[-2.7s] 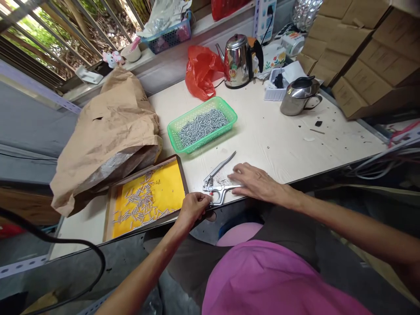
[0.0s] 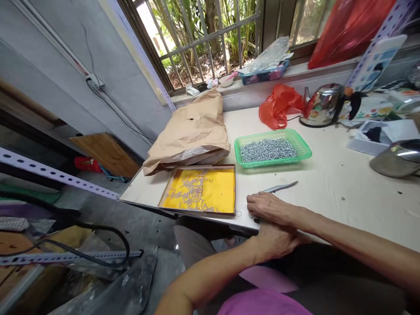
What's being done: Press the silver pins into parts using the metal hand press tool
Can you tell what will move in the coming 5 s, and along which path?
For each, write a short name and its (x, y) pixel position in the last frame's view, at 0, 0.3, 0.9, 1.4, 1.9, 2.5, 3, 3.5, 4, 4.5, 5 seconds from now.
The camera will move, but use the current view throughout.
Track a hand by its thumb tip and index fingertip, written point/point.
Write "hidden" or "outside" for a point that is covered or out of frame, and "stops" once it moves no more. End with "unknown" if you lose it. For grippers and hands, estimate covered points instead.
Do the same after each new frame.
metal hand press pliers: (270, 192) (270, 209) (267, 204) (274, 205) (275, 201) (276, 201) (275, 202) (275, 203) (288, 200) (295, 203) (276, 199)
left hand: (313, 244)/(307, 216) (249, 199)/(252, 194) (203, 179)/(205, 183) (203, 177)/(205, 179) (271, 209)/(264, 213) (275, 213)/(267, 218) (278, 217)/(266, 222) (276, 215)/(266, 223) (289, 211)/(290, 193) (299, 207)/(293, 206) (306, 224)/(309, 211)
right hand: (254, 211)/(255, 215) (259, 152)/(258, 153) (282, 212)/(274, 210) (302, 213)/(286, 213) (302, 212)/(295, 214) (300, 211)/(294, 212) (296, 216)/(285, 183) (295, 209)/(295, 196) (303, 216)/(297, 194) (305, 207)/(306, 207) (305, 194)/(301, 189)

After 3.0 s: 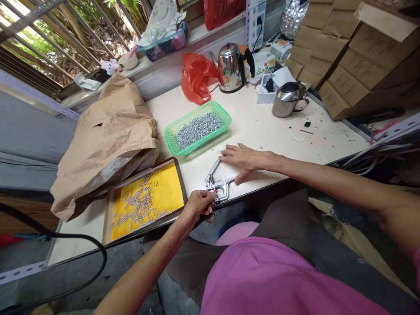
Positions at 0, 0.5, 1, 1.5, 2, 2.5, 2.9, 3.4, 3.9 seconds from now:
metal hand press pliers: (218, 180) (218, 181) (226, 173) (232, 173) (217, 177) (218, 172) (217, 177) (215, 193) (215, 193)
small silver pin: (216, 193) (216, 195) hidden hidden hidden hidden hidden (163, 123) hidden
left hand: (221, 193)/(214, 203) (219, 192)/(214, 205) (230, 182)/(226, 166) (235, 176)/(232, 176) (242, 187)/(241, 175) (254, 199)/(248, 186) (255, 204)/(247, 184) (174, 190)/(177, 187) (145, 201)/(151, 203)
right hand: (235, 183)/(220, 159) (233, 179)/(231, 167) (239, 181)/(231, 165) (238, 173)/(240, 172) (236, 162)/(233, 159) (216, 194)/(219, 195) (214, 195)/(214, 199) (169, 128)/(167, 126) (217, 178)/(211, 176)

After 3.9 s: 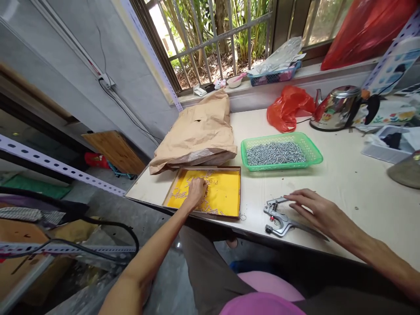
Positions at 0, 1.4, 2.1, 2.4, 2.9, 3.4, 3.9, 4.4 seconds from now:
metal hand press pliers: (282, 219) (284, 208) (282, 208) (283, 207) (281, 208) (297, 206) (298, 202) (279, 204)
left hand: (204, 186)/(206, 190) (279, 218)/(270, 224) (281, 221)/(271, 225) (279, 221)/(270, 226) (276, 217)/(267, 227) (298, 216)/(300, 200) (298, 208)/(296, 197) (323, 243)/(322, 224)
right hand: (294, 206)/(284, 199) (318, 225)/(306, 221) (305, 229)/(294, 188) (306, 226)/(295, 186) (305, 219)/(306, 207) (308, 221)/(306, 204) (304, 209)/(301, 198) (295, 188)/(291, 188)

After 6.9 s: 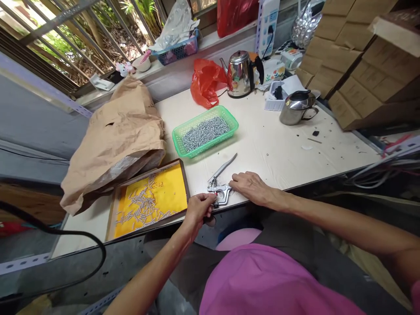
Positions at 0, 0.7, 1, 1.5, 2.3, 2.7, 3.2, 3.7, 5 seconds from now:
metal hand press pliers: (221, 186) (222, 186) (221, 186) (232, 181) (232, 177) (218, 186) (215, 185) (217, 198) (224, 184)
left hand: (219, 194)/(216, 200) (221, 198)/(215, 205) (221, 198)/(216, 205) (233, 190)/(233, 174) (236, 181)/(234, 176) (250, 201)/(250, 189) (207, 219)/(210, 215) (151, 190)/(150, 194) (225, 198)/(220, 202)
right hand: (237, 187)/(235, 189) (240, 192)/(225, 165) (238, 190)/(232, 171) (239, 188)/(236, 177) (239, 178)/(239, 173) (235, 161)/(236, 162) (210, 209)/(213, 208) (195, 144)/(192, 139) (243, 183)/(241, 187)

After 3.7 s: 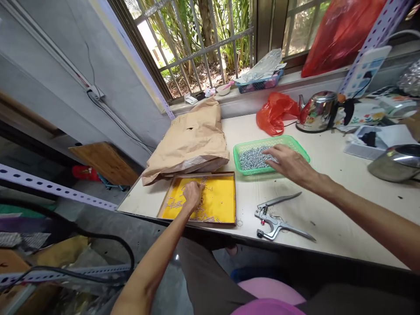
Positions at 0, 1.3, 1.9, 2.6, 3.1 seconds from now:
metal hand press pliers: (276, 222) (282, 211) (283, 212) (280, 210) (280, 210)
left hand: (203, 186)/(200, 189) (283, 225)/(273, 227) (284, 227)/(274, 228) (281, 226)/(273, 229) (279, 225)/(273, 229)
right hand: (267, 160)/(263, 155) (307, 219)/(303, 222) (302, 219)/(300, 217) (305, 222)/(284, 187) (305, 220)/(298, 201)

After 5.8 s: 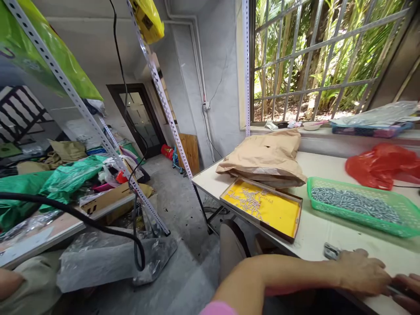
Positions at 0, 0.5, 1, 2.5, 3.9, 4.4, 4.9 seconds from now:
metal hand press pliers: (367, 273) (364, 263) (359, 259) (378, 264) (342, 239) (354, 249) (352, 253)
left hand: (390, 285)/(380, 285) (388, 289)/(375, 275) (377, 280)/(356, 256) (386, 275)/(375, 262) (327, 240)/(321, 240) (331, 181)/(327, 186) unknown

